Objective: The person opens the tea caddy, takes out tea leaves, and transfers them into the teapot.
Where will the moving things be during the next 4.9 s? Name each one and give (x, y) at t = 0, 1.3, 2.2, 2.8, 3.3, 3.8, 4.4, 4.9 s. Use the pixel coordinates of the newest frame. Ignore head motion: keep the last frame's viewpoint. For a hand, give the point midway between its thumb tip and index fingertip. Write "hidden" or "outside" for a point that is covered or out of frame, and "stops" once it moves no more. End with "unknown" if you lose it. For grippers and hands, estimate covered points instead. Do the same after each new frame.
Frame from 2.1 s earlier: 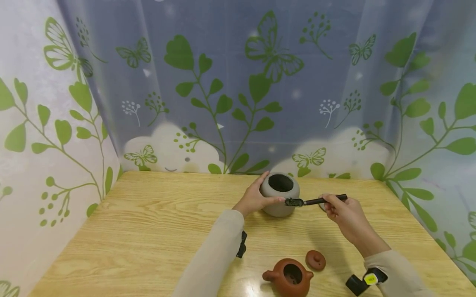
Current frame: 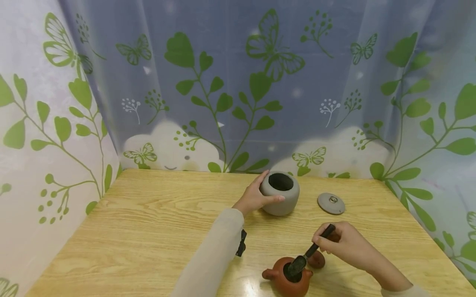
black tea scoop: (312, 249) (315, 241) (313, 209) (310, 188) (305, 176) (295, 178) stops
right hand: (310, 235) (315, 228) (315, 199) (312, 182) (306, 171) (295, 172) (288, 177) (286, 181)

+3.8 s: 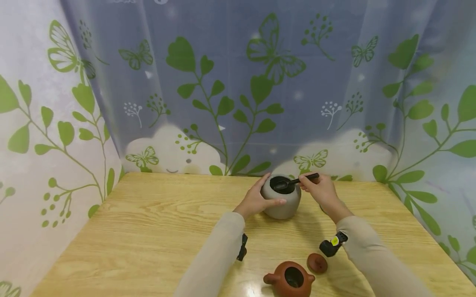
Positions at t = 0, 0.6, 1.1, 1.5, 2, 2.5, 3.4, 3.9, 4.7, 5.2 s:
black tea scoop: (297, 181) (295, 183) (296, 184) (295, 184) (295, 186) (296, 186) (301, 183) (307, 191) (314, 229) (317, 248)
right hand: (297, 175) (289, 180) (287, 184) (287, 184) (291, 182) (296, 181) (303, 178) (309, 184) (315, 217) (318, 234)

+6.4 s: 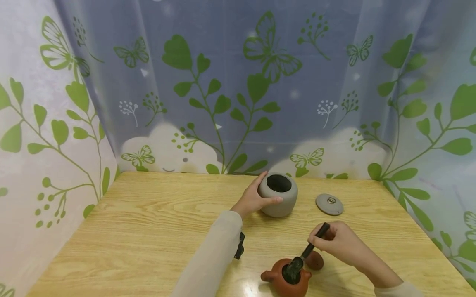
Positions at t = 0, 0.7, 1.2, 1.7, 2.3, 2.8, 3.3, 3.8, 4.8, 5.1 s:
black tea scoop: (309, 248) (308, 249) (309, 238) (311, 226) (308, 229) (306, 230) stops
right hand: (305, 235) (305, 236) (309, 225) (311, 218) (308, 224) (306, 226) (305, 228) (305, 229) (309, 233) (309, 243)

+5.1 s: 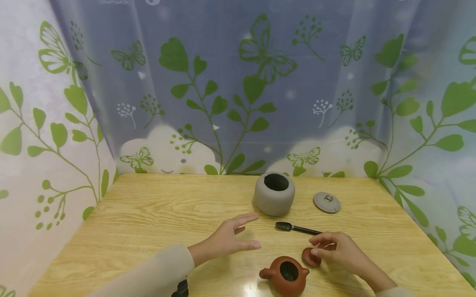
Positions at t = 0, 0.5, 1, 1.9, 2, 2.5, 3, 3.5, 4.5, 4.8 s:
red-brown clay teapot lid: (311, 257) (311, 257) (311, 257) (304, 252) (301, 254) (290, 269) stops
left hand: (260, 225) (263, 258) (264, 266) (264, 267) (264, 267) (264, 267) (264, 267) (264, 267) (254, 211) (255, 197)
right hand: (307, 241) (304, 247) (304, 250) (300, 245) (297, 247) (286, 260) (285, 264) (285, 264) (309, 208) (320, 198)

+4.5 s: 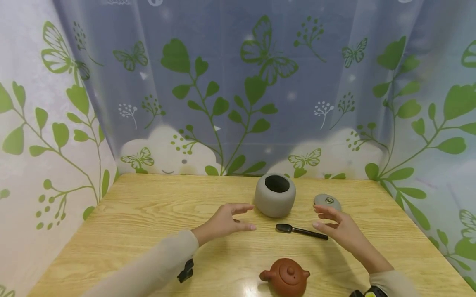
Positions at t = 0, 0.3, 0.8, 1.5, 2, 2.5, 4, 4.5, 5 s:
gray tea caddy lid with ring pull: (327, 202) (327, 202) (327, 202) (327, 203) (326, 203) (326, 203) (280, 179) (275, 181) (275, 181)
left hand: (255, 213) (255, 198) (262, 185) (268, 185) stops
right hand: (309, 210) (321, 200) (328, 194) (322, 197) (322, 199) (322, 198) (279, 176) (274, 178) (274, 179)

